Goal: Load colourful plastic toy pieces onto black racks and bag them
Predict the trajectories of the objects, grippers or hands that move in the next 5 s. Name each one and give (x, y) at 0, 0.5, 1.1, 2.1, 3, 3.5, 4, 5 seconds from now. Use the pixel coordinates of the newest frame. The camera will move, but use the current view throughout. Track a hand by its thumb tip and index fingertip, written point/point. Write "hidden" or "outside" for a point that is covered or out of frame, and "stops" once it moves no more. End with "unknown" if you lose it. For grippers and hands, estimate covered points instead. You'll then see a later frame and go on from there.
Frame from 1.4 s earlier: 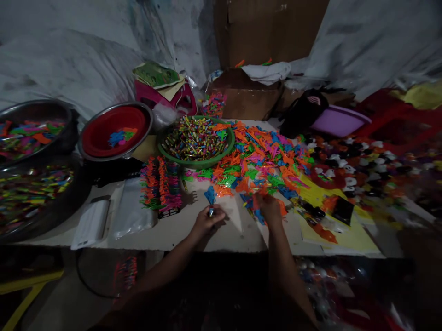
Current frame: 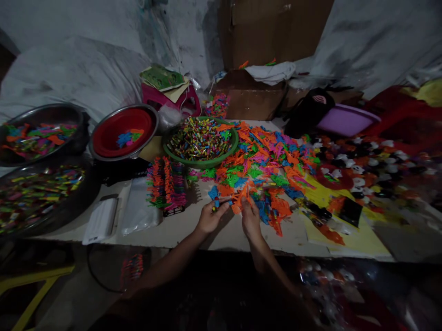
orange plastic toy packet: (240, 199) (247, 197) (243, 198) (219, 197) (241, 198) (255, 195) hidden hidden
handful of small striped sticks: (215, 206) (214, 203) (219, 209) (203, 199) (222, 205) (223, 213) hidden hidden
left hand: (230, 204)/(231, 200) (229, 202)/(229, 199) (233, 206)/(233, 200) (211, 196)/(212, 194) (230, 207)/(229, 196) (227, 210)/(226, 200) (219, 217)/(217, 218) (260, 258)/(259, 258)
right hand: (243, 197)/(238, 194) (253, 194)/(240, 186) (243, 198)/(246, 196) (228, 199)/(229, 199) (238, 198)/(236, 203) (249, 197)/(251, 201) (226, 218)/(217, 210) (229, 211)/(224, 210)

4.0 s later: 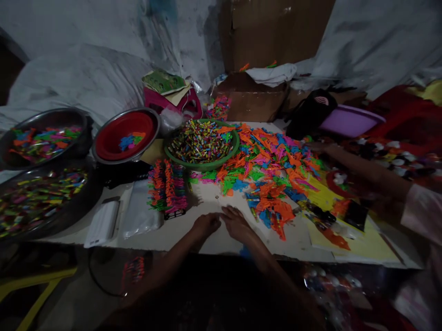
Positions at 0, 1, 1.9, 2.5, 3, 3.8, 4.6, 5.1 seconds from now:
blue plastic toy packet: hidden hidden (239, 217) (249, 208) (244, 209) (252, 213) (250, 222) hidden
handful of small striped sticks: hidden hidden (222, 233) (225, 216) (235, 223) (228, 224) (233, 228) hidden
left hand: (219, 221)/(218, 222) (262, 264)/(261, 264) (235, 220)/(232, 228) (224, 208)/(219, 205) (241, 224)/(239, 222) (233, 221)/(233, 220) (239, 232)/(242, 221) (213, 203)/(208, 192)
right hand: (227, 222)/(218, 214) (229, 215)/(224, 214) (239, 230)/(238, 206) (252, 208)/(252, 205) (248, 208)/(243, 208) (247, 218)/(248, 218) (245, 214)/(246, 215) (259, 208)/(262, 197)

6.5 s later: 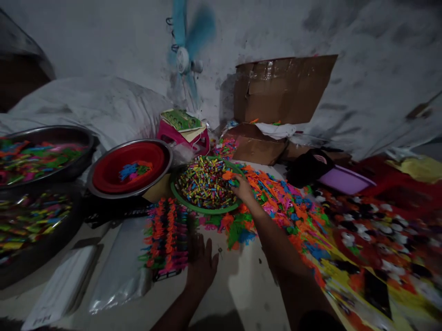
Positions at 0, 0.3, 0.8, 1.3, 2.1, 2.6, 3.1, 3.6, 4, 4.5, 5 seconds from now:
handful of small striped sticks: hidden (258, 247) hidden hidden (223, 274) (227, 274) (236, 288) (237, 295) (241, 313) (230, 286) (222, 277)
blue and green toy packet: hidden hidden hidden hidden hidden (259, 277) (266, 290) (263, 288) (265, 293) hidden hidden
orange plastic toy packet: hidden hidden hidden hidden hidden hidden hidden hidden (261, 253) (261, 253) (240, 279)
left hand: (214, 255)/(209, 239) (216, 254)/(210, 239) (249, 296)/(252, 282) (241, 286)/(240, 285) (233, 277)/(235, 276) (244, 279)/(240, 275) (256, 293)/(248, 282) (251, 304)/(250, 283) (252, 322)/(255, 305) (243, 287)/(238, 283) (241, 280)/(239, 277)
right hand: (233, 188)/(232, 179) (254, 248)/(253, 235) (283, 269)/(279, 259) (256, 270)/(254, 262) (275, 271)/(275, 263) (269, 292)/(269, 299) (262, 289)/(255, 283) (257, 294)/(250, 284) (256, 301)/(248, 295) (268, 256)/(264, 244) (257, 290)/(252, 270)

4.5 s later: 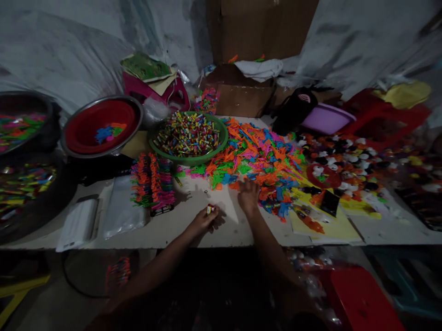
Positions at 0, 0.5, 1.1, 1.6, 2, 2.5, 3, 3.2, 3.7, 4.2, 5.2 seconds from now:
handful of small striped sticks: (210, 210) (201, 203) (210, 213) (215, 220) (196, 205) (201, 199) (197, 206) (212, 201) (210, 205) (217, 212) hidden
orange plastic toy packet: (235, 186) (217, 204) (227, 207) (229, 209) hidden hidden hidden hidden hidden hidden hidden
green plastic toy packet: hidden hidden hidden hidden hidden (220, 176) (220, 180) (225, 193) (226, 199) (231, 205) hidden
left hand: (219, 208)/(218, 208) (215, 202)/(216, 203) (222, 214)/(222, 210) (224, 220)/(227, 214) (207, 203)/(206, 204) (204, 198)/(204, 198) (203, 204)/(202, 201) (214, 203)/(214, 199) (217, 208)/(216, 200) (222, 216)/(223, 208) (209, 206)/(211, 200)
right hand: (245, 190)/(243, 182) (228, 207)/(225, 195) (225, 204)/(220, 201) (226, 207)/(221, 206) (245, 187)/(248, 179) (218, 191)/(214, 188) (218, 187)/(218, 185) (222, 196)/(219, 197) (222, 202)/(220, 202) (226, 204)/(223, 203) (202, 147)/(199, 145)

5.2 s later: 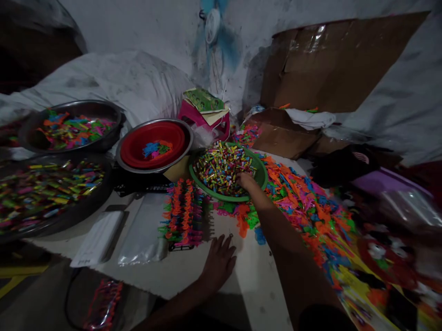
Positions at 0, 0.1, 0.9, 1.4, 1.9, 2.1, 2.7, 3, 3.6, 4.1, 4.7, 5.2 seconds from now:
handful of small striped sticks: hidden (246, 173) (243, 217) (240, 256) (231, 256) (231, 258) (230, 259) (232, 263) (237, 275) (228, 257) (239, 264) (240, 270)
orange plastic toy packet: hidden hidden (246, 228) (246, 228) (246, 228) (245, 227) (257, 247) (263, 256) (266, 266) hidden hidden hidden
blue plastic toy packet: (260, 235) (260, 235) (260, 235) (260, 235) (260, 235) (260, 235) (260, 235) (260, 235) (260, 235) (260, 235) (269, 268) (266, 274)
left hand: (233, 257)/(237, 249) (233, 257)/(237, 249) (241, 275)/(246, 255) (244, 264)/(241, 257) (244, 271)/(244, 266) (242, 276)/(242, 265) (248, 272)/(241, 261) (253, 276)/(243, 260) (256, 286)/(248, 275) (246, 263)/(239, 266) (258, 278)/(254, 268) (261, 284)/(252, 281)
right hand: (238, 182)/(235, 178) (241, 176)/(240, 172) (242, 263)/(239, 255) (259, 252)/(250, 254) (244, 251)/(242, 249) (244, 232)/(247, 224) (259, 248)/(257, 247) (265, 256)/(259, 254) (261, 265)/(254, 263) (280, 235)/(285, 231) (268, 262)/(262, 258) (261, 268)/(257, 266)

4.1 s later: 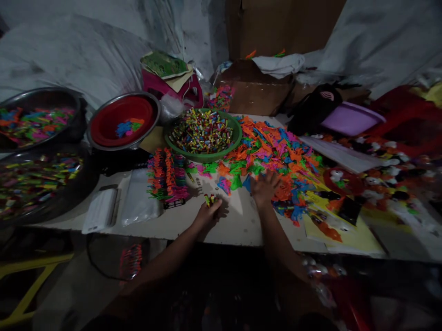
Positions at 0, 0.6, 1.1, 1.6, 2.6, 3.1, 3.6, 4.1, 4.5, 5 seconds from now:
handful of small striped sticks: (211, 200) (218, 201) (218, 203) (206, 198) (201, 197) (210, 197) (217, 203) (222, 209) (206, 200) (206, 204)
blue plastic toy packet: (247, 183) (243, 199) (239, 202) hidden hidden hidden hidden hidden hidden hidden
blue and pink toy packet: (224, 185) (224, 185) (224, 185) (224, 185) (226, 189) (225, 200) (235, 201) (240, 203) hidden hidden
left hand: (224, 200)/(221, 205) (232, 204)/(231, 202) (232, 206)/(229, 209) (219, 198)/(218, 205) (212, 193)/(211, 200) (223, 198)/(220, 201) (227, 206)/(225, 199) (231, 212)/(230, 209) (217, 200)/(217, 203) (211, 196)/(213, 197)
right hand: (256, 178)/(261, 175) (240, 193)/(237, 194) (234, 198)/(233, 199) (260, 180)/(266, 177) (237, 200)/(235, 195) (247, 198)/(240, 195) (233, 197)/(230, 197) (232, 201)/(229, 201) (271, 186)/(279, 185) (227, 195)/(224, 197)

